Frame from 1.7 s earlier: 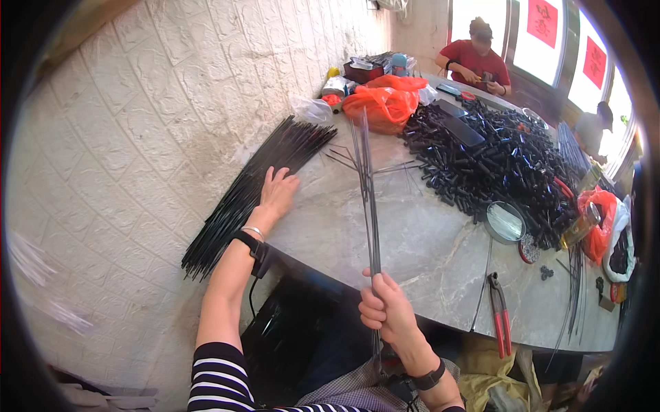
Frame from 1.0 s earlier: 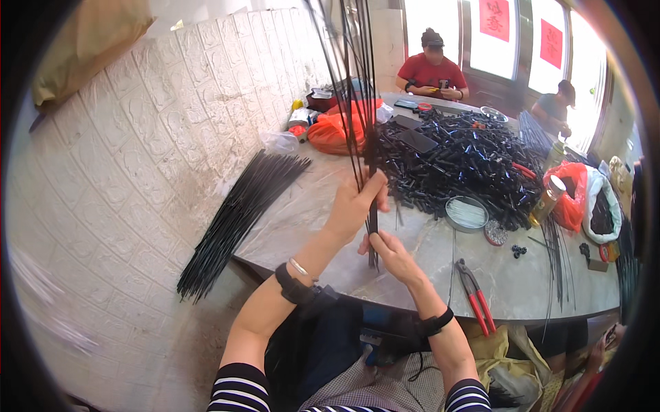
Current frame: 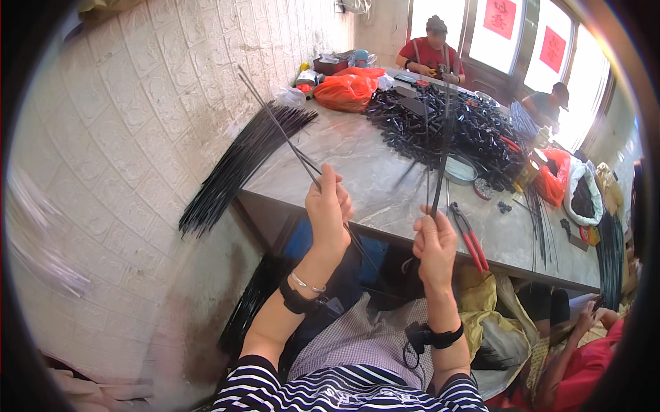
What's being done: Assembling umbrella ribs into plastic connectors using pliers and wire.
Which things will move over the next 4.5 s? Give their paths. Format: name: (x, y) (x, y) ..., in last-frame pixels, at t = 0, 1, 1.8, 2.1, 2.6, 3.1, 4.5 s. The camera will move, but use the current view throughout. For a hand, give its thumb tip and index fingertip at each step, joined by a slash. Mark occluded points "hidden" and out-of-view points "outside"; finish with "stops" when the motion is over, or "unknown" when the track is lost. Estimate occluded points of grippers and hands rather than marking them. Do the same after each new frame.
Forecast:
bundle of black umbrella ribs: (440, 180) (411, 189) (431, 200) (467, 211) (410, 225) (396, 242) (394, 237)
left hand: (317, 168)/(339, 180) (412, 209)/(405, 213) (450, 191)/(451, 192) (454, 234)/(459, 232) (406, 230)/(431, 211) (410, 257)/(411, 252) (403, 260)/(407, 255)
right hand: (426, 217)/(421, 207) (420, 249)/(408, 249) (449, 264)/(430, 266) (464, 277)/(454, 281) (408, 265)/(400, 267) (386, 266)/(381, 263) (380, 271)/(378, 265)

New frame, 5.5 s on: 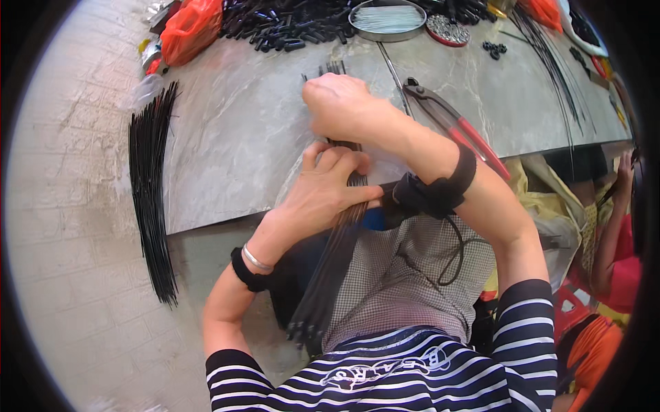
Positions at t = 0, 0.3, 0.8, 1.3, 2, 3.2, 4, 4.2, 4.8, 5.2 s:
bundle of black umbrella ribs: (349, 201) (344, 198) (342, 194) (351, 181) (355, 164) (352, 168) (349, 169) (350, 164) (351, 174) (351, 174)
red-handled pliers: (454, 124) (454, 124) (454, 124) (454, 124) (454, 124) (451, 120) (460, 103) stops
left hand: (368, 208)/(373, 197) (361, 210)/(373, 197) (361, 207)/(372, 195) (374, 204)/(379, 192) (376, 207)/(379, 191) (373, 199)/(407, 184) (374, 198)/(405, 181) (370, 193)/(403, 176) (373, 203)/(403, 185) (372, 202)/(402, 183)
right hand: (322, 119)/(325, 113) (323, 117)/(328, 115) (326, 107)/(333, 103) (328, 107)/(341, 98) (363, 105)/(367, 97) (451, 138)/(456, 105) (437, 147)/(421, 114) (461, 210)/(442, 183) (396, 23)/(400, 24) (401, 24)/(398, 23)

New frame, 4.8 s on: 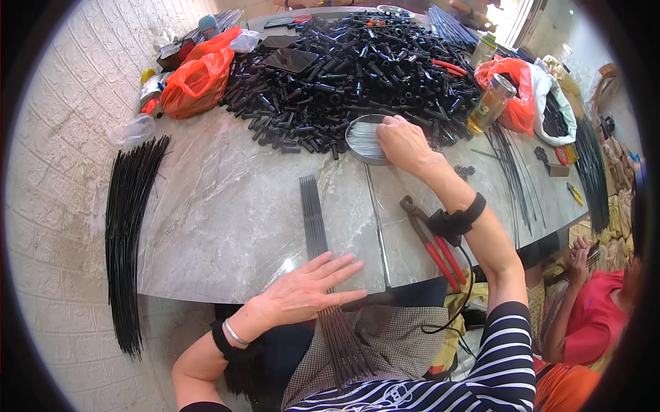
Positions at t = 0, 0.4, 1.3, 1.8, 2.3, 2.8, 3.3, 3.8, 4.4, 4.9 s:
short silver wire: hidden hidden (312, 189) (324, 175) stops
right hand: (383, 136)/(385, 137) (387, 138)/(385, 136) (326, 187)/(323, 186) (352, 171)/(344, 171) (352, 171)/(345, 172) (350, 170)/(341, 169) stops

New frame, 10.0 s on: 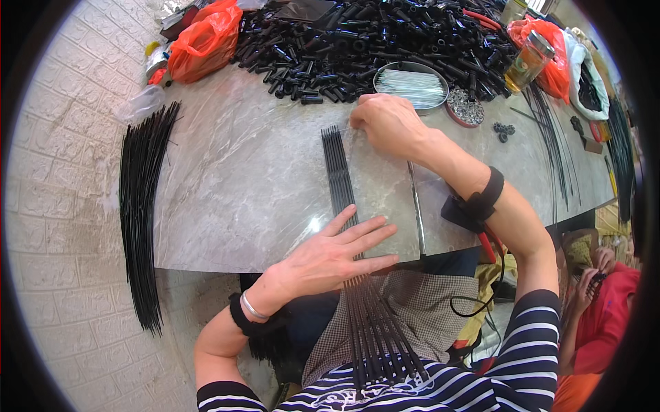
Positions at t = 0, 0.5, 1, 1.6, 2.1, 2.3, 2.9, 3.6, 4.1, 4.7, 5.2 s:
short silver wire: (341, 128) (337, 129) (333, 132) (333, 132) (332, 132) (333, 132) (327, 134) (326, 135) (332, 133) (324, 134) (334, 134)
right hand: (368, 125)/(360, 124) (362, 126)/(356, 125) (360, 130)/(351, 129) (363, 127)/(345, 124) (363, 131)/(343, 127) (365, 129)/(343, 126) (352, 128)/(338, 127) (343, 129)/(332, 127) (351, 127)/(352, 126) (347, 131)/(341, 129) (366, 106)/(360, 99)

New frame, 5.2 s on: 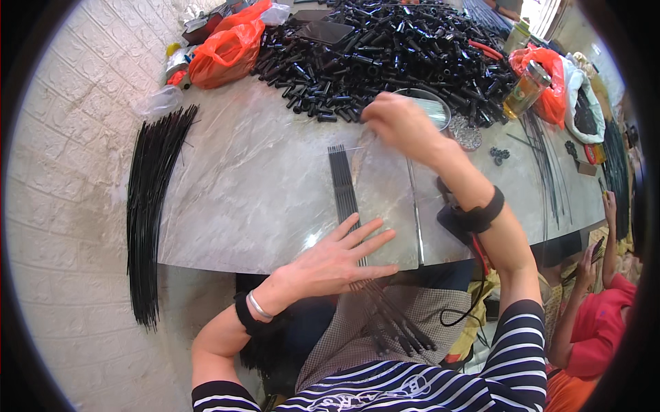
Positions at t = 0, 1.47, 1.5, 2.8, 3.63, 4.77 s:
bundle of black umbrella ribs: (355, 252) (358, 251) (358, 251) (358, 252) (354, 243) (358, 270)
left hand: (359, 279)/(397, 269) (359, 275)/(401, 268) (359, 275)/(401, 268) (361, 276)/(401, 266) (363, 270)/(399, 263) (378, 324)/(386, 299)
right hand: (376, 126)/(371, 120) (379, 141)/(375, 141) (378, 140)/(375, 141) (371, 141)/(360, 133) (407, 228)/(378, 153) (364, 341)/(345, 328)

